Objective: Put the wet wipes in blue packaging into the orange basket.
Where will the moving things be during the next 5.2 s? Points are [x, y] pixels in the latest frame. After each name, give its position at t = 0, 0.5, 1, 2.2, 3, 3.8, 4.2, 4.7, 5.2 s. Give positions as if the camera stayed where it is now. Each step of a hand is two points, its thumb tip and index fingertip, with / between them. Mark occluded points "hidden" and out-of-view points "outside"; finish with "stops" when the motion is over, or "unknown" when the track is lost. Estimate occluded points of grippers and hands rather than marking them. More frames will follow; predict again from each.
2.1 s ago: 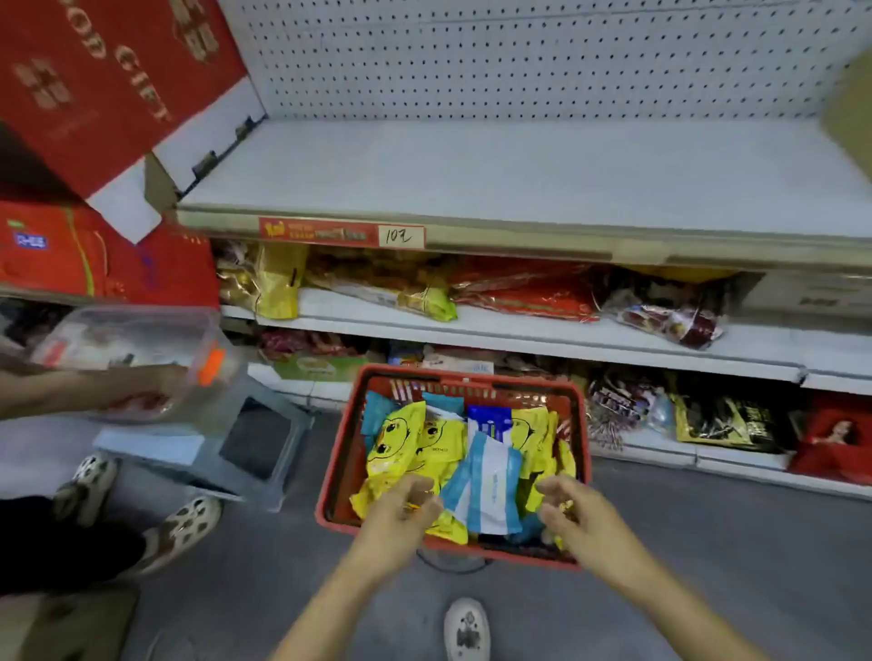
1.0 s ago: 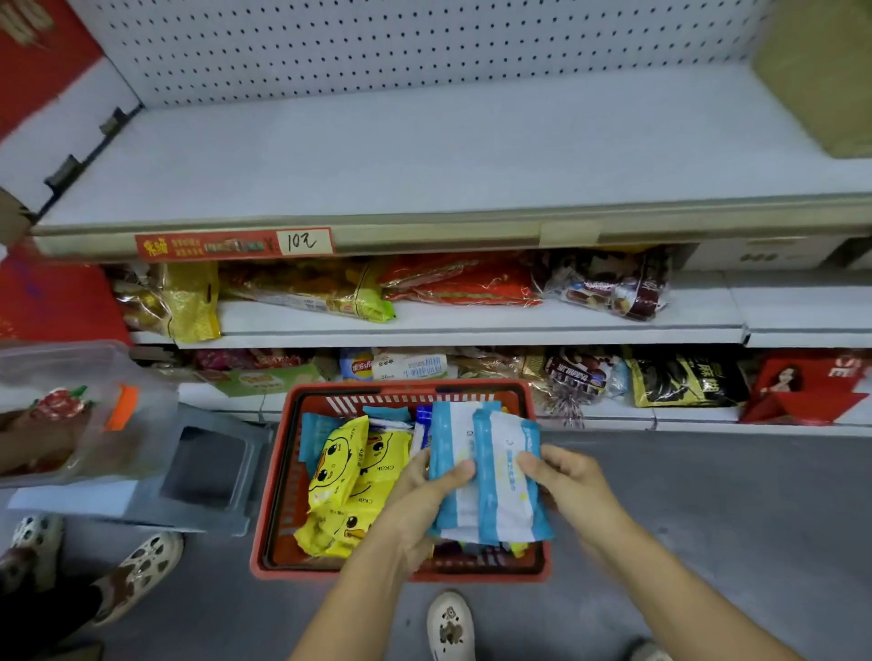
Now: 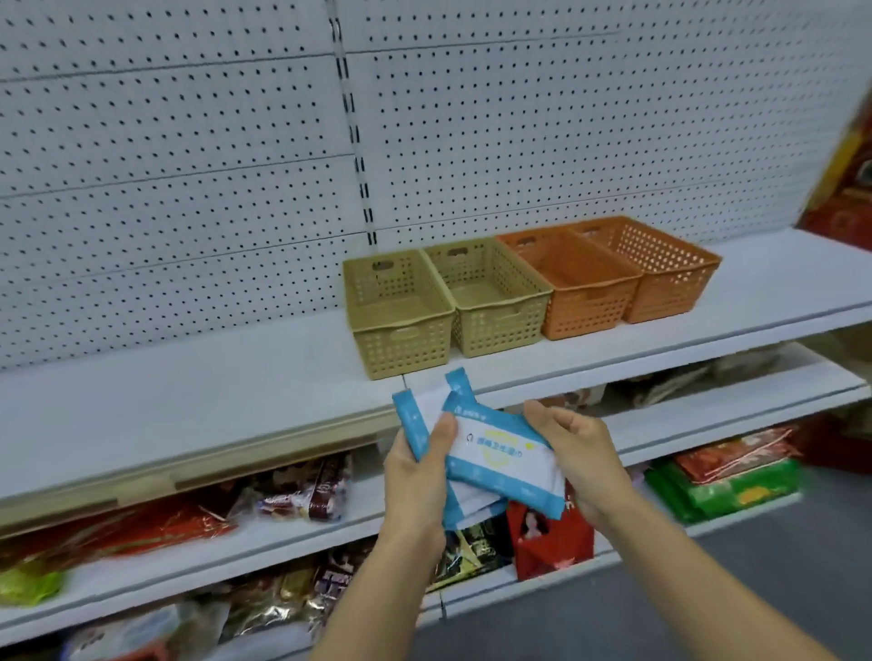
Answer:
blue and white wet wipes pack: [501, 452] [592, 246] [539, 258] hidden [539, 267] stops
blue and white wet wipes pack: [426, 409] [514, 259] [498, 243] [554, 265] [553, 292] [552, 276] stops
blue and white wet wipes pack: [458, 467] [552, 291] [525, 266] [484, 252] [497, 254] [565, 306] [555, 312] [562, 308] [562, 308]
left hand: [452, 419]/[448, 418] [513, 244]/[514, 245] [491, 236]/[494, 234] [472, 238]/[473, 235] [478, 236]/[483, 240] [533, 280]/[519, 276] [532, 283]/[517, 281] stops
right hand: [522, 403]/[514, 429] [608, 242]/[599, 246] [547, 258]/[553, 258] [550, 255]/[549, 256] [545, 272]/[528, 269] [563, 298]/[550, 297] [568, 310]/[534, 299] [566, 308]/[536, 288] [550, 300]/[534, 285]

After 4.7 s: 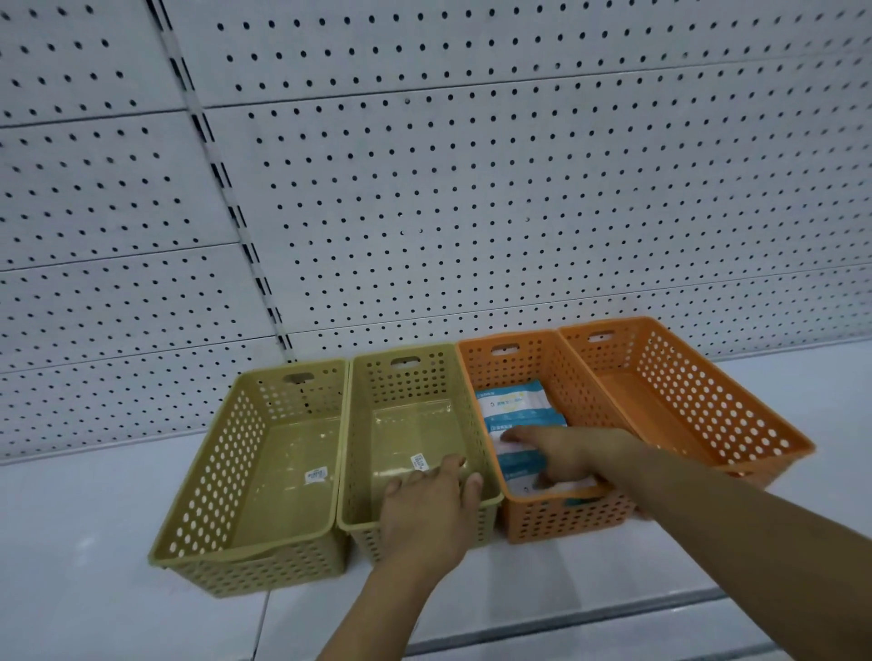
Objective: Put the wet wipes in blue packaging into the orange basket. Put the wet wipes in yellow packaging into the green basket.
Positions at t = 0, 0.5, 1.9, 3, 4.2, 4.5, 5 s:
yellow duck wet wipes pack: hidden hidden outside outside outside [254, 415] [287, 419]
yellow duck wet wipes pack: hidden hidden outside outside outside [21, 521] [83, 454]
left hand: [475, 472]/[462, 455] [475, 468]/[458, 453] outside outside outside outside [27, 459]/[48, 442]
right hand: [542, 485]/[503, 438] [519, 469]/[502, 429] outside outside outside [256, 400]/[304, 397] [309, 404]/[324, 402]

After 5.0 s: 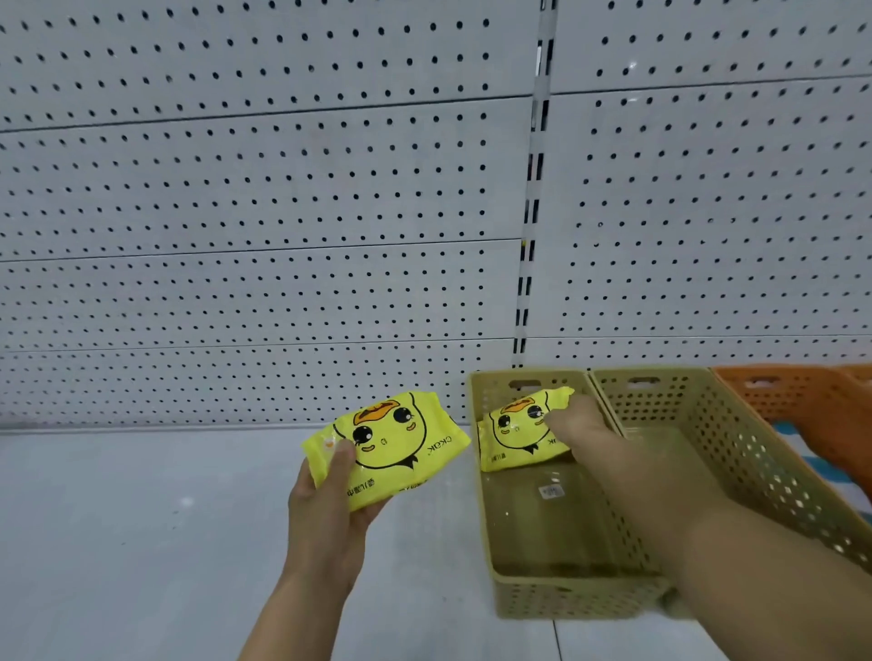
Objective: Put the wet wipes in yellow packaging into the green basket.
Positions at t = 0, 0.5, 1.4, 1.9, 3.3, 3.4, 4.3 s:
yellow duck wet wipes pack: [387, 443] [408, 424] [538, 477] [525, 497] hidden hidden hidden
left hand: [349, 442]/[354, 426] [364, 420]/[376, 409] [495, 481]/[497, 438] [494, 479]/[498, 435] outside outside outside
right hand: [553, 416]/[559, 415] [525, 474]/[519, 439] [550, 449]/[574, 421] [560, 515]/[526, 477] outside outside outside

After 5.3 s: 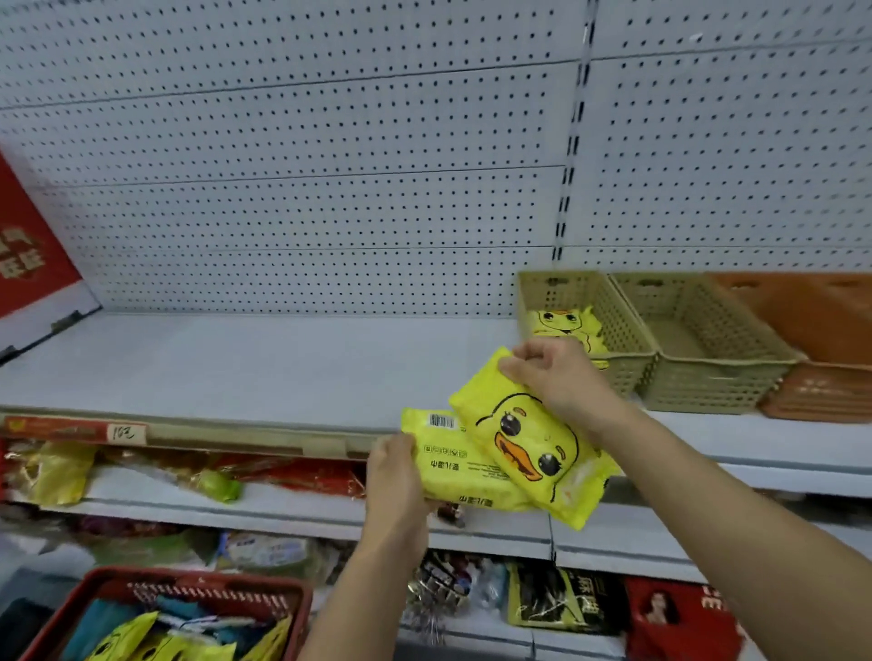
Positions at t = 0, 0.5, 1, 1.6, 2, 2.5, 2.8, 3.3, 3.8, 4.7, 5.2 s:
yellow duck wet wipes pack: [531, 439] [556, 372] [583, 312] [579, 362] stops
yellow duck wet wipes pack: [456, 461] [481, 367] [464, 303] [479, 296] [524, 287] [566, 273] [571, 283] [553, 300] [560, 323] [563, 314] [563, 314]
left hand: [408, 440]/[421, 445] [503, 338]/[482, 342] [439, 277]/[439, 282] [454, 270]/[457, 275] [477, 270]/[496, 269] [527, 250]/[539, 259] [540, 258]/[534, 248] [538, 306]/[538, 284] [539, 318]/[525, 292] [447, 545]/[435, 511] outside
right hand: [499, 360]/[506, 371] [540, 350]/[546, 348] [574, 300]/[571, 296] [556, 332]/[557, 329] [571, 272]/[551, 288] [600, 259]/[596, 246] [597, 255]/[587, 268] [575, 286]/[575, 293] [544, 334]/[546, 312] [500, 511]/[489, 488] [248, 645]/[240, 634]

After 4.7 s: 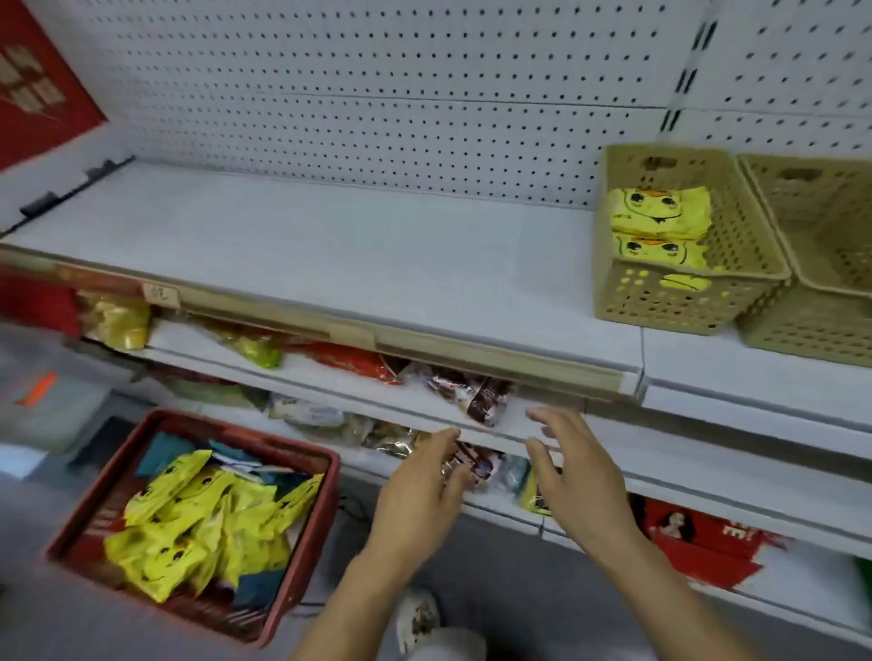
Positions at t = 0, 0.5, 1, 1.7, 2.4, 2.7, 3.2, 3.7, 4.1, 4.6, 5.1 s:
yellow duck wet wipes pack: [290, 506] [290, 506] [287, 498] [218, 427] [529, 389] [658, 284] [662, 227] [662, 235] stops
yellow duck wet wipes pack: [166, 487] [166, 487] [159, 483] [176, 440] [465, 438] [534, 315] [517, 198] [579, 171] [685, 177] [671, 267] [655, 267]
left hand: [467, 461]/[459, 423] [214, 539]/[216, 525] [143, 500]/[145, 513] [181, 438]/[196, 452] [446, 354]/[466, 355] [482, 267]/[502, 272] [465, 163]/[476, 173] [529, 130]/[548, 140] [626, 133]/[631, 166] [631, 221]/[624, 183] [635, 211]/[630, 185]
right hand: [532, 438]/[524, 410] [273, 505]/[267, 494] [285, 525]/[271, 503] [157, 466]/[212, 417] [596, 327]/[575, 369] [753, 248]/[714, 292] [707, 193]/[733, 193] [676, 177]/[666, 197] [706, 149]/[696, 159] [671, 251]/[672, 247] [665, 265]/[662, 249]

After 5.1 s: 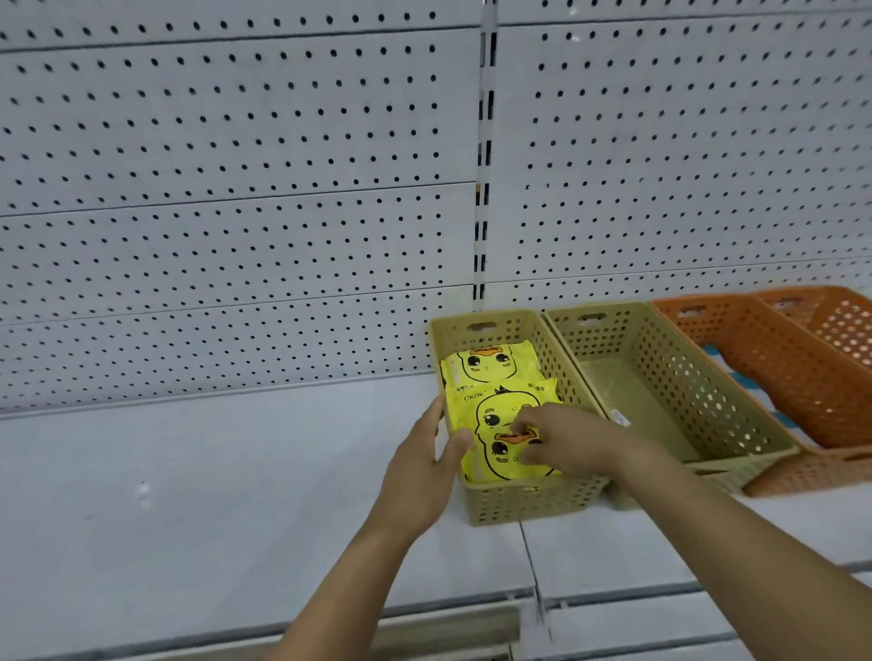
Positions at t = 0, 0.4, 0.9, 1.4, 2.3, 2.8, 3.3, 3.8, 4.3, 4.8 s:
yellow duck wet wipes pack: hidden hidden outside outside outside outside outside [531, 519] [493, 344] [487, 356]
yellow duck wet wipes pack: outside outside outside outside outside outside outside [430, 489] [397, 414] [424, 367]
left hand: [471, 425]/[459, 387] [466, 619]/[447, 556] outside outside outside outside outside [436, 492]/[453, 496] [373, 376]/[392, 382] [420, 348]/[412, 343]
right hand: [519, 455]/[511, 430] [526, 612]/[513, 564] outside outside outside outside outside [565, 506]/[547, 464] [509, 325]/[540, 310] [506, 328]/[510, 300]

